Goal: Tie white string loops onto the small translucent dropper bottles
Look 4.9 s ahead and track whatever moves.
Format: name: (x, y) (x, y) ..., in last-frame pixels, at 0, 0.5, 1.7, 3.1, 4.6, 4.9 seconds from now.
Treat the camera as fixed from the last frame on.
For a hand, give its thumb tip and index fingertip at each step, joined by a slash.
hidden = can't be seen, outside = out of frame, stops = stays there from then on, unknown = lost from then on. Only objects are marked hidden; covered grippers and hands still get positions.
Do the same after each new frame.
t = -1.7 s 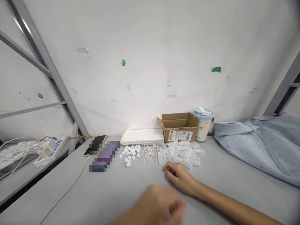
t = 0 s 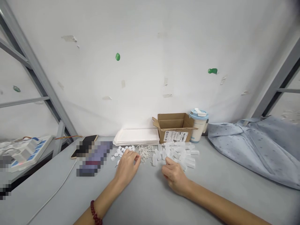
small translucent dropper bottle: (164, 160) (160, 163) (153, 163) (154, 166) (158, 174) (157, 173)
left hand: (139, 156)/(140, 161) (141, 156)/(142, 162) (145, 159)/(145, 164) (150, 162)/(151, 164) (158, 182)/(160, 167) (156, 178)/(160, 167)
right hand: (169, 173)/(168, 179) (169, 174)/(167, 179) (155, 172)/(151, 164) (160, 180)/(155, 179) (157, 164)/(154, 169) (157, 164)/(154, 167)

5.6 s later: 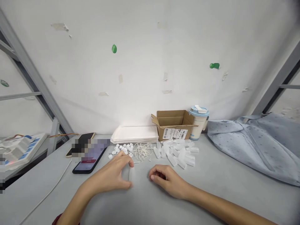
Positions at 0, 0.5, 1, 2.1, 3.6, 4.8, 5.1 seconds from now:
small translucent dropper bottle: (132, 176) (128, 183) (128, 183) (125, 185) hidden hidden hidden
small translucent dropper bottle: hidden hidden hidden (157, 152) (151, 157) (150, 156) (151, 159)
left hand: (130, 183)/(132, 170) (121, 194)/(129, 178) (124, 198)/(131, 177) (138, 157)/(140, 155) (139, 159)/(145, 155) (142, 159)/(147, 159) (143, 154)/(143, 158)
right hand: (152, 177)/(149, 180) (153, 177)/(150, 181) (152, 177)/(150, 181) (156, 165)/(154, 155) (161, 168)/(152, 163) (162, 170)/(152, 163) (161, 174)/(151, 167)

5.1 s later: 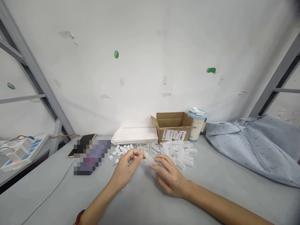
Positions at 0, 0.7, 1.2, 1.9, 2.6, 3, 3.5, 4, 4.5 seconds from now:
small translucent dropper bottle: (150, 159) (150, 163) (150, 167) (149, 177) (152, 171) (154, 172) (152, 173) (133, 181) (131, 182)
left hand: (143, 155)/(142, 159) (147, 159)/(149, 159) (147, 161)/(148, 165) (148, 163)/(142, 172) (149, 171)/(149, 174) (150, 171)/(154, 169) (149, 180)/(155, 165) (127, 192)/(135, 176) (122, 192)/(129, 172)
right hand: (160, 174)/(150, 167) (160, 174)/(150, 173) (160, 178)/(152, 177) (153, 187)/(151, 171) (155, 178)/(149, 172) (155, 172)/(150, 171) (153, 171)/(147, 171) (151, 177)/(147, 176) (138, 199)/(139, 172)

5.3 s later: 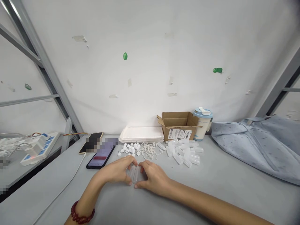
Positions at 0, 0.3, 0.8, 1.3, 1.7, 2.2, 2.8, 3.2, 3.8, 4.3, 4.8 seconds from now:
small translucent dropper bottle: hidden hidden hidden (165, 151) (168, 156) (164, 168) (164, 167) (165, 173) (164, 179) stops
left hand: (130, 183)/(136, 168) (138, 156)/(136, 157) (145, 164)/(153, 165) (144, 158)/(153, 149) (150, 156)/(153, 154) (160, 164)/(160, 167) (160, 165)/(158, 165) (162, 168)/(161, 171) (164, 174)/(161, 191) (161, 169)/(166, 168) (162, 173)/(165, 173)
right hand: (134, 189)/(138, 170) (152, 170)/(153, 159) (172, 158)/(168, 153) (168, 161)/(167, 158) (173, 159)/(173, 161) (168, 172)/(168, 168) (170, 170)/(170, 168) (167, 178)/(167, 169) (167, 184)/(160, 177) (167, 172)/(163, 172) (167, 171)/(163, 171)

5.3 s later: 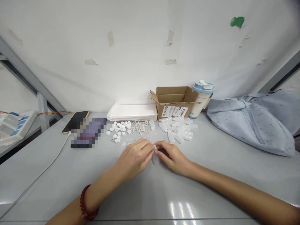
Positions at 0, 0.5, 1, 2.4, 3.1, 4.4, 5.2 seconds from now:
small translucent dropper bottle: (156, 156) (156, 153) (145, 151) (133, 155) stops
small translucent dropper bottle: (152, 125) (152, 125) (152, 125) (152, 125) (152, 127) (158, 142) (157, 142)
left hand: (152, 151)/(155, 152) (155, 155)/(158, 146) (145, 157)/(150, 145) (139, 135)/(143, 135) (137, 134)/(141, 136) (140, 125)/(141, 125) (144, 130)/(144, 130)
right hand: (156, 152)/(153, 148) (158, 147)/(154, 144) (156, 149)/(153, 147) (157, 146)/(153, 145) (155, 125)/(153, 128) (157, 147)/(154, 141) (157, 147)/(154, 140)

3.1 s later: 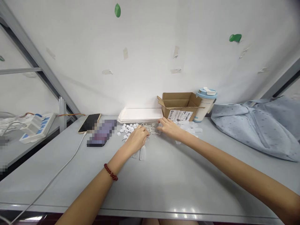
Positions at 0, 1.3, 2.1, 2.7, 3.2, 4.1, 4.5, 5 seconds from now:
small translucent dropper bottle: (159, 129) (165, 142) stops
left hand: (146, 135)/(150, 137) (149, 127)/(150, 127) (152, 131)/(152, 132) (162, 142)/(165, 142) (152, 139)/(158, 138) (151, 137)/(157, 137) (160, 140)/(162, 141) (162, 143)/(162, 142)
right hand: (162, 127)/(159, 130) (165, 147)/(162, 142) (164, 147)/(161, 141) (164, 149)/(162, 134) (164, 148)/(161, 141) stops

